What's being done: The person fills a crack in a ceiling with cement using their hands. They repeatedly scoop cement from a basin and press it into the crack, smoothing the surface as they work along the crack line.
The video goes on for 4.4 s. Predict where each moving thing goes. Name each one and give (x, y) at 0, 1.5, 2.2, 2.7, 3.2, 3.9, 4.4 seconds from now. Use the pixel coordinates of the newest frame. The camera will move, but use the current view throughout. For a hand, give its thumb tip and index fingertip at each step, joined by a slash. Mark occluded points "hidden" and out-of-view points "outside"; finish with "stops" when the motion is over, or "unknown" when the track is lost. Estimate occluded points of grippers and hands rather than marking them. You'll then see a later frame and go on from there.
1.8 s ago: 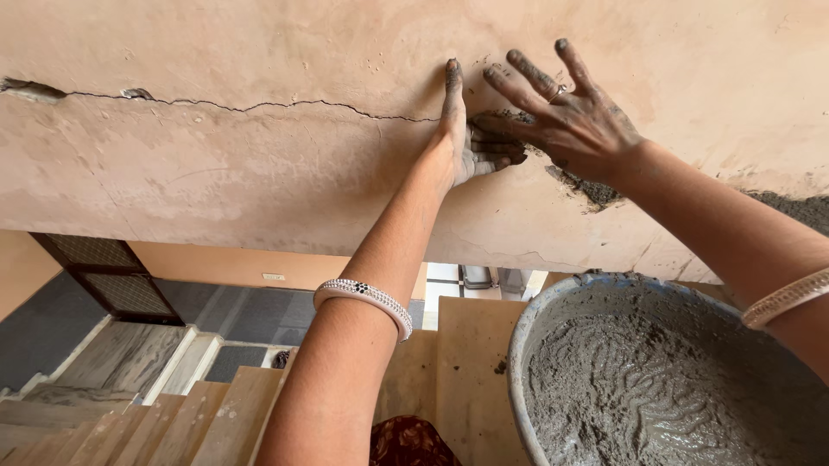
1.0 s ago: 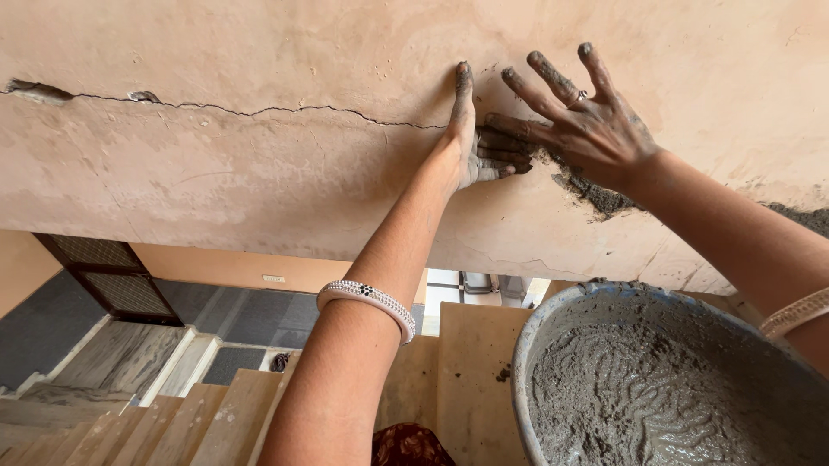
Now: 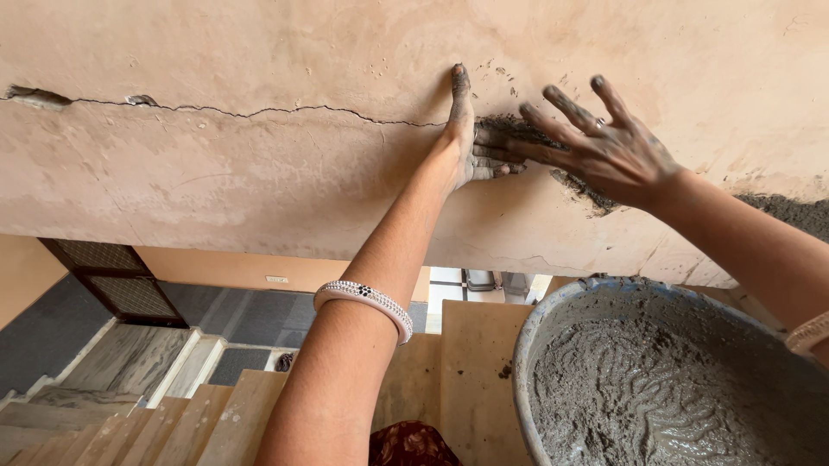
left hand: (454, 63)/(499, 109) (465, 73)/(483, 117) (454, 70)/(460, 103) (449, 69)/(460, 110) (445, 71)/(459, 102) (450, 71)/(467, 104) (452, 67)/(461, 101)
right hand: (566, 163)/(509, 145) (550, 178)/(509, 139) (550, 162)/(490, 142) (548, 147)/(483, 137) (548, 127)/(489, 115) (557, 156)/(511, 121) (551, 171)/(513, 144)

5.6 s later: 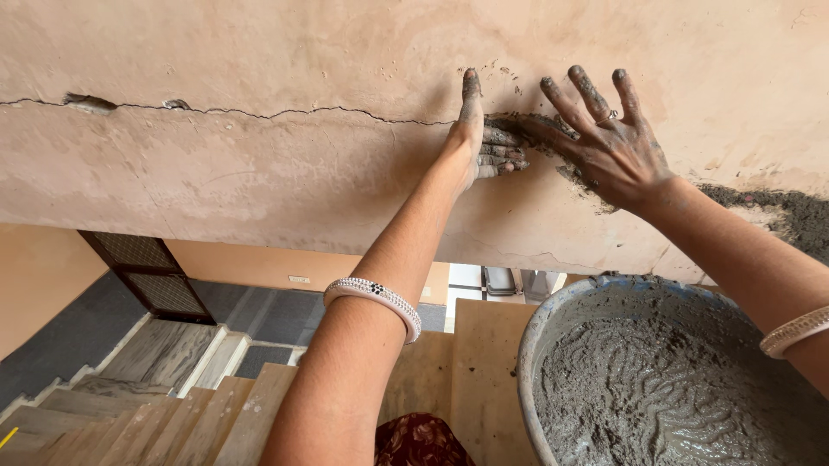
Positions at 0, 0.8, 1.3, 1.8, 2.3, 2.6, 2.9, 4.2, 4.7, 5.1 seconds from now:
left hand: (467, 71)/(480, 105) (476, 80)/(499, 121) (472, 76)/(523, 123) (471, 75)/(519, 121) (478, 88)/(498, 120) (488, 86)/(521, 128) (488, 91)/(508, 124) (544, 96)/(546, 139) (532, 98)/(524, 131) (533, 93)/(523, 115)
right hand: (560, 160)/(523, 119) (563, 159)/(534, 116) (567, 162)/(521, 135) (564, 163)/(520, 135) (597, 158)/(545, 128) (592, 158)/(552, 126) (593, 168)/(556, 129) (581, 197)/(569, 138) (586, 188)/(555, 139) (576, 178)/(548, 130)

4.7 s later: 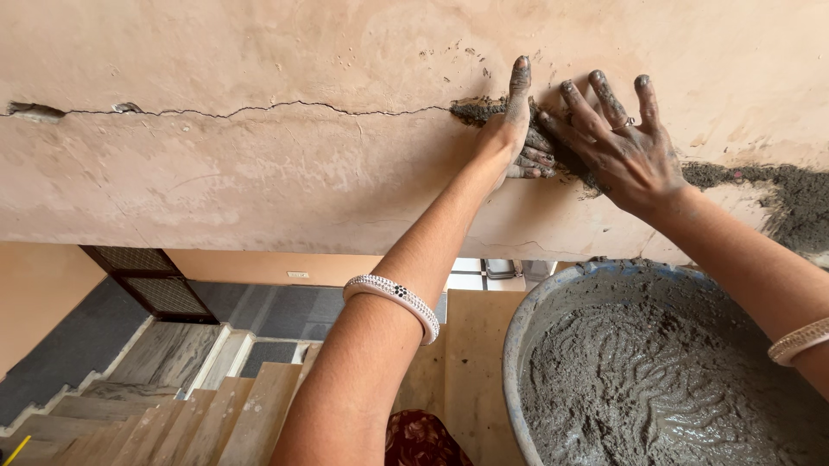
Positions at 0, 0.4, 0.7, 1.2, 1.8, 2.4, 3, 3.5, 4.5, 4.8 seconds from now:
left hand: (517, 75)/(513, 110) (518, 70)/(511, 94) (499, 75)/(501, 86) (485, 66)/(488, 76) (490, 71)/(492, 81) (475, 61)/(476, 81) (469, 66)/(479, 92) (466, 61)/(491, 94) (463, 60)/(500, 99) (461, 61)/(509, 100)
right hand: (580, 167)/(545, 118) (570, 158)/(536, 109) (552, 155)/(523, 100) (549, 151)/(512, 106) (567, 149)/(523, 113) (558, 141)/(512, 117) (536, 147)/(503, 97) (533, 136)/(489, 99) (552, 111)/(487, 97) (570, 118)/(501, 97)

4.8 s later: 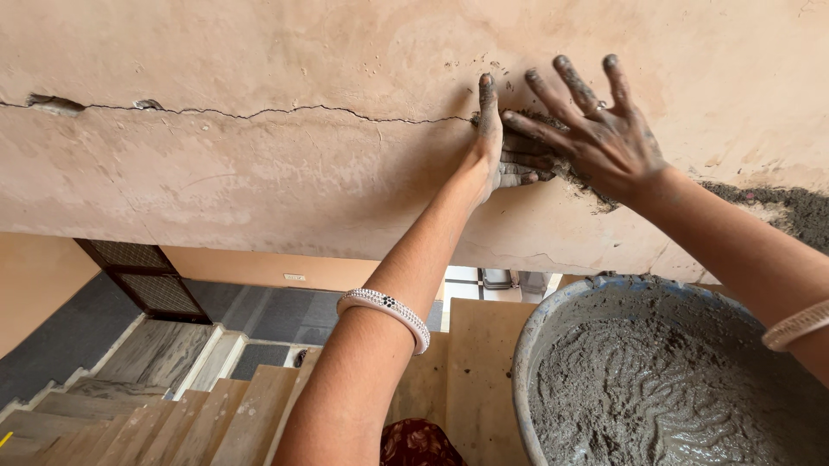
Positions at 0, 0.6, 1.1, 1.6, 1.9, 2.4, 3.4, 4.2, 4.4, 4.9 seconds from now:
left hand: (482, 77)/(522, 117) (454, 80)/(515, 120) (447, 74)/(506, 114) (445, 71)/(520, 112) (449, 74)/(521, 119) (438, 71)/(508, 113) (443, 64)/(513, 125) (629, 238)/(586, 242) (643, 280)/(609, 272) (623, 319)/(601, 301)
right hand: (581, 138)/(517, 113) (554, 161)/(512, 118) (547, 125)/(486, 116) (557, 146)/(499, 130) (553, 157)/(507, 126) (552, 141)/(494, 128) (563, 139)/(501, 93) (657, 292)/(621, 227) (668, 322)/(638, 256) (657, 353)/(641, 329)

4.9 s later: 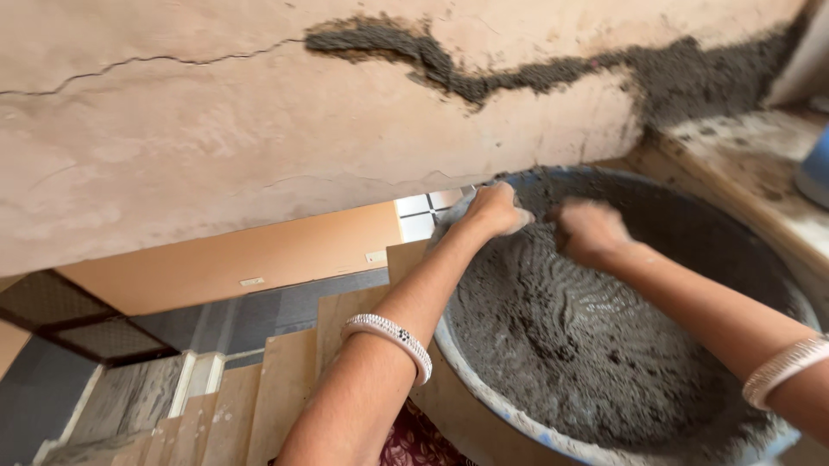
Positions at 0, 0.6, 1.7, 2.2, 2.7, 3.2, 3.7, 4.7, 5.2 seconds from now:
lump of wet grey cement: hidden hidden (553, 296) (572, 292) (561, 302) (571, 299) (589, 278) (576, 266) (560, 249)
left hand: (530, 219)/(510, 208) (535, 276)/(534, 262) (520, 302)/(523, 287) (530, 305)/(536, 294) (532, 311)/(537, 306) (553, 301)/(556, 287) (552, 303)/(548, 282) (561, 278)/(539, 254) (534, 252)/(505, 225)
right hand: (566, 241)/(550, 224) (585, 313)/(584, 289) (551, 309)/(540, 291) (567, 299)/(564, 295) (553, 312)/(559, 303) (561, 313)/(565, 303) (577, 281)/(577, 277) (561, 273)/(563, 272) (554, 262)/(552, 263)

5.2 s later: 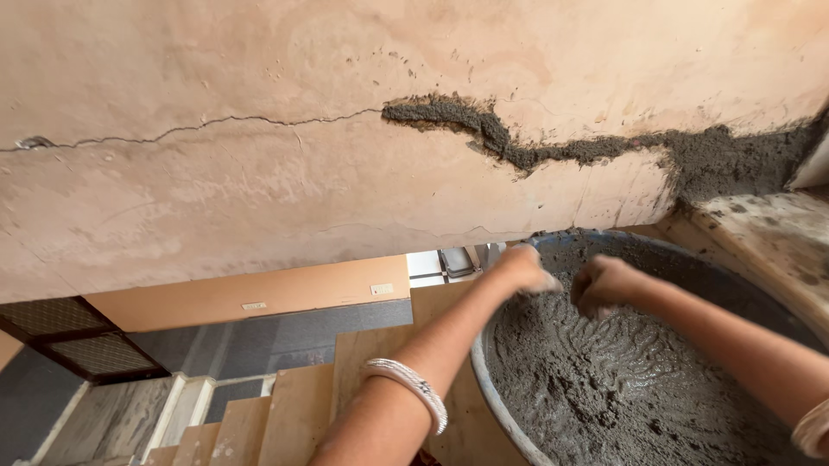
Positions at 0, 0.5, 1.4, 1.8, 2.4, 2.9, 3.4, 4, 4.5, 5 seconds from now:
lump of wet grey cement: (586, 290) (588, 269) (365, 77) (360, 99) (376, 97) (371, 103) (361, 112) (354, 111) (344, 109) (363, 103)
left hand: (561, 291)/(530, 264) (572, 298)/(555, 289) (368, 104)/(387, 115) (366, 87)/(378, 91) (373, 110)/(394, 103) (359, 94)/(391, 100) (309, 64)/(383, 93) (324, 86)/(363, 95) (327, 86)/(368, 89) (325, 86)/(393, 102)
right hand: (579, 303)/(577, 304) (578, 278)/(576, 273) (372, 91)/(353, 78) (384, 99)/(347, 78) (392, 93)/(382, 82) (389, 102)/(377, 89) (368, 103)/(353, 94) (365, 104)/(347, 97) (355, 109)/(339, 104) (412, 92)/(384, 92)

